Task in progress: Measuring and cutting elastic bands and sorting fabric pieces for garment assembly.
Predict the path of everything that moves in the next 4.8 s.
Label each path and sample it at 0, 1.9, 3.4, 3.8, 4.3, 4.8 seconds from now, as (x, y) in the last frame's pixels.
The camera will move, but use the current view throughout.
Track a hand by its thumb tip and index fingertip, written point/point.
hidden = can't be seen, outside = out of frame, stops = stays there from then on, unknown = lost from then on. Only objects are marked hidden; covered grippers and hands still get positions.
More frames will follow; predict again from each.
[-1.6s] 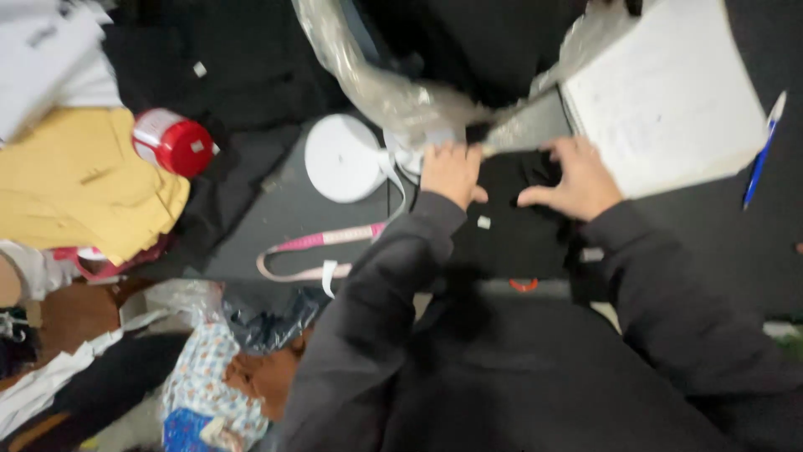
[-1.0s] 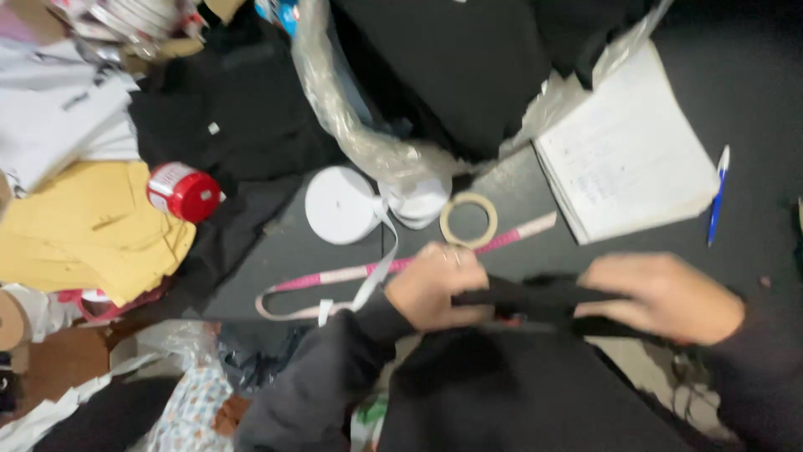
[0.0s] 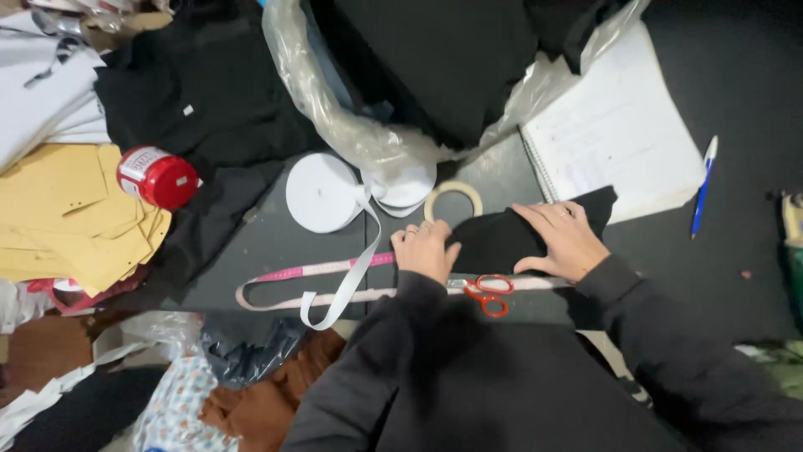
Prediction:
red-lidded jar: (158, 177) (125, 218) (128, 195) stops
charcoal-black fabric piece with sticker: (211, 223) (211, 223) (225, 256) (246, 254) (260, 221) (260, 221)
blue and white pen: (703, 187) hidden hidden hidden (738, 198) outside
left hand: (459, 241)/(443, 227) (175, 220)/(122, 198) (225, 307)/(220, 300) (222, 324)/(223, 310) (326, 282)/(325, 272) (428, 289)/(425, 276)
right hand: (517, 268)/(516, 205) (465, 292)/(461, 253) (255, 242)/(237, 239) (283, 265)/(266, 259) (730, 219)/(747, 229) (774, 157)/(792, 158)

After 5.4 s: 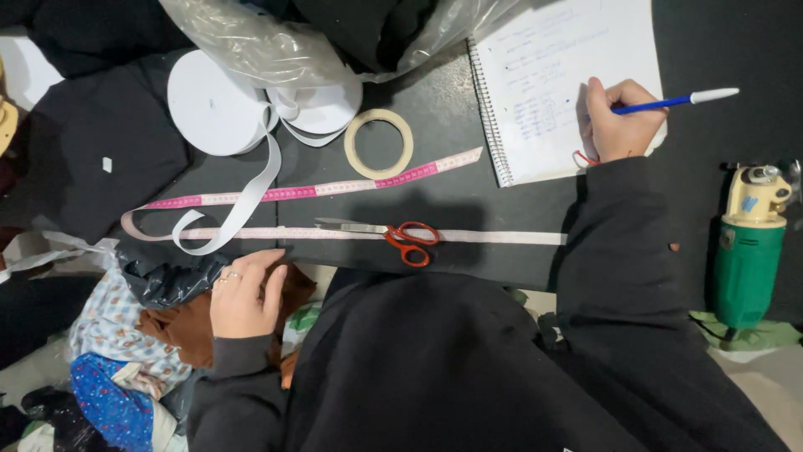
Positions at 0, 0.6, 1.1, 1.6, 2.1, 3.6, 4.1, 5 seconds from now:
blue and white pen: (675, 102) (622, 164) (571, 225) (571, 225) (571, 225) hidden hidden hidden
red-handled scissors: (389, 235) (389, 235) (389, 235) (389, 235) (389, 235) (389, 235) (389, 235) (417, 279)
left hand: (280, 267)/(276, 255) (253, 249)/(241, 238) (84, 244)/(75, 234) (192, 381)/(202, 393) (179, 366)/(181, 346) (278, 309)/(273, 309) (283, 300)/(281, 297) (264, 288)/(266, 280)

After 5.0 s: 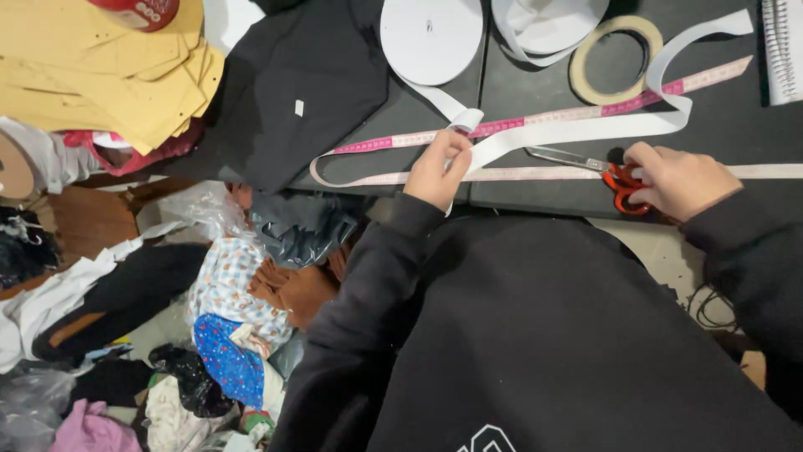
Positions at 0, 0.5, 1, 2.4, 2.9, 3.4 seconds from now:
charcoal-black fabric piece with sticker: (299, 95) (299, 95) (299, 95) (299, 95) (314, 83) (323, 77)
strip of white elastic: (602, 128) (577, 132) (578, 125) (629, 113) hidden hidden
red-handled scissors: (605, 172) (567, 224) (526, 200) (596, 134) stops
left hand: (468, 155)/(466, 150) (469, 148)/(471, 142) (477, 157)/(453, 150) (322, 122)/(310, 96) (303, 127)/(278, 102) (299, 121)/(286, 118)
right hand: (635, 199)/(636, 164) (604, 256)/(586, 250) (534, 246)/(539, 224) (658, 107)/(703, 90) unknown

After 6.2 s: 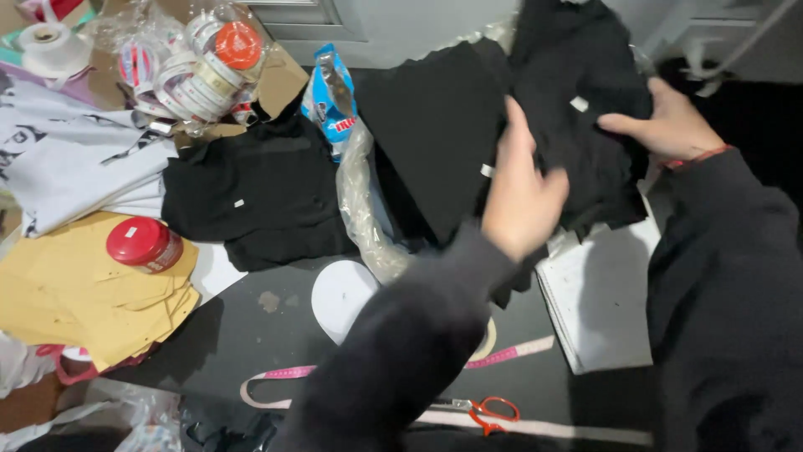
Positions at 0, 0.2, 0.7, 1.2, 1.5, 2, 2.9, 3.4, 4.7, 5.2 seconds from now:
black fabric stack with sticker: (248, 186) (248, 186) (248, 186) (227, 194) (240, 194) (244, 199) (217, 212) (241, 192) (138, 196) (216, 214)
left hand: (558, 178)/(506, 108) (514, 332)/(502, 250) (326, 335)/(331, 322) (271, 224)/(270, 211) (174, 162)/(184, 151) (170, 161)/(184, 155) (262, 219)/(255, 203) (194, 161)/(196, 152) (67, 168)/(85, 157) (253, 277)/(254, 245)
right hand: (614, 116)/(622, 87) (619, 108)/(641, 74) unknown

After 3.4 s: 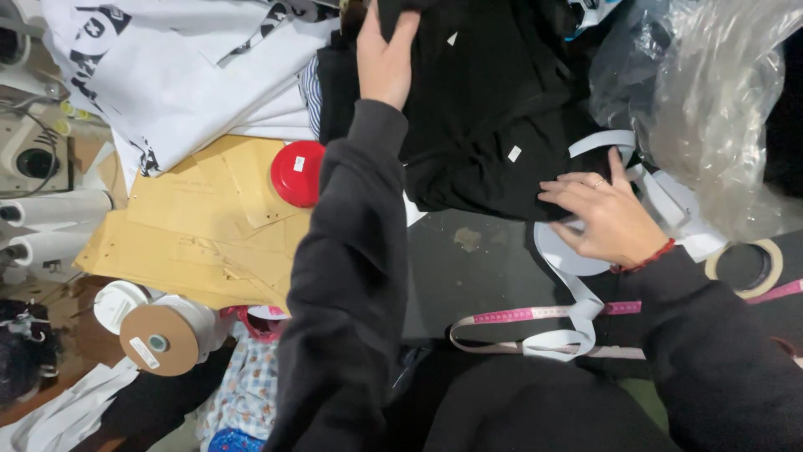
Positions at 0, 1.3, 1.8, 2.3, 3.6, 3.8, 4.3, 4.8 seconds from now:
black fabric stack with sticker: (470, 63) (321, 87) (399, 78) stops
left hand: (411, 13)/outside (244, 45)/(255, 23) (515, 188)/(531, 142) (474, 231)/(476, 220) (760, 267)/(752, 259) (771, 263)/(758, 253) stops

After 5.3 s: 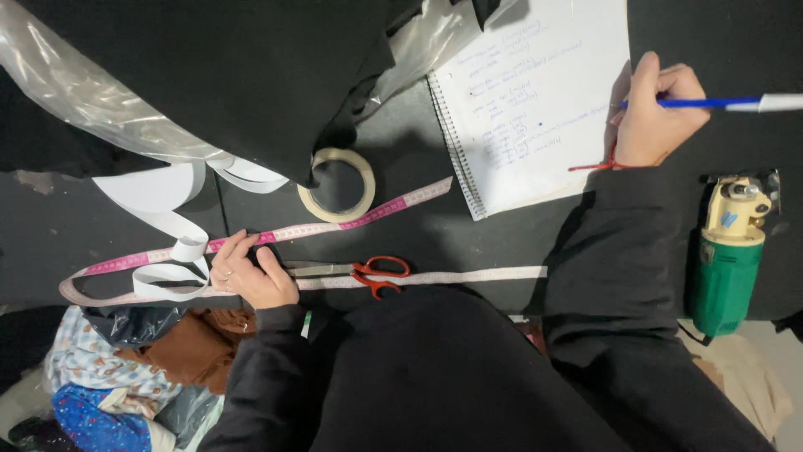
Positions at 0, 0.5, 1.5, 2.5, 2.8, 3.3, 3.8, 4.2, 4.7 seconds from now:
blue and white pen: (718, 103) (728, 109) hidden outside stops
roll of white elastic band: (151, 186) (151, 186) (151, 186) (151, 186) (151, 186) (89, 293) (94, 283) outside outside
left hand: (265, 249)/(254, 236) (264, 248)/(253, 236) (165, 314)/(156, 310) outside outside outside outside (166, 402)/(174, 381) (173, 380)/(183, 366)
right hand: (647, 57)/(642, 95) (662, 58)/(653, 97) (436, 292)/(436, 272) outside outside outside (187, 413)/(178, 400) (288, 314)/(285, 303) (299, 278)/(301, 267)

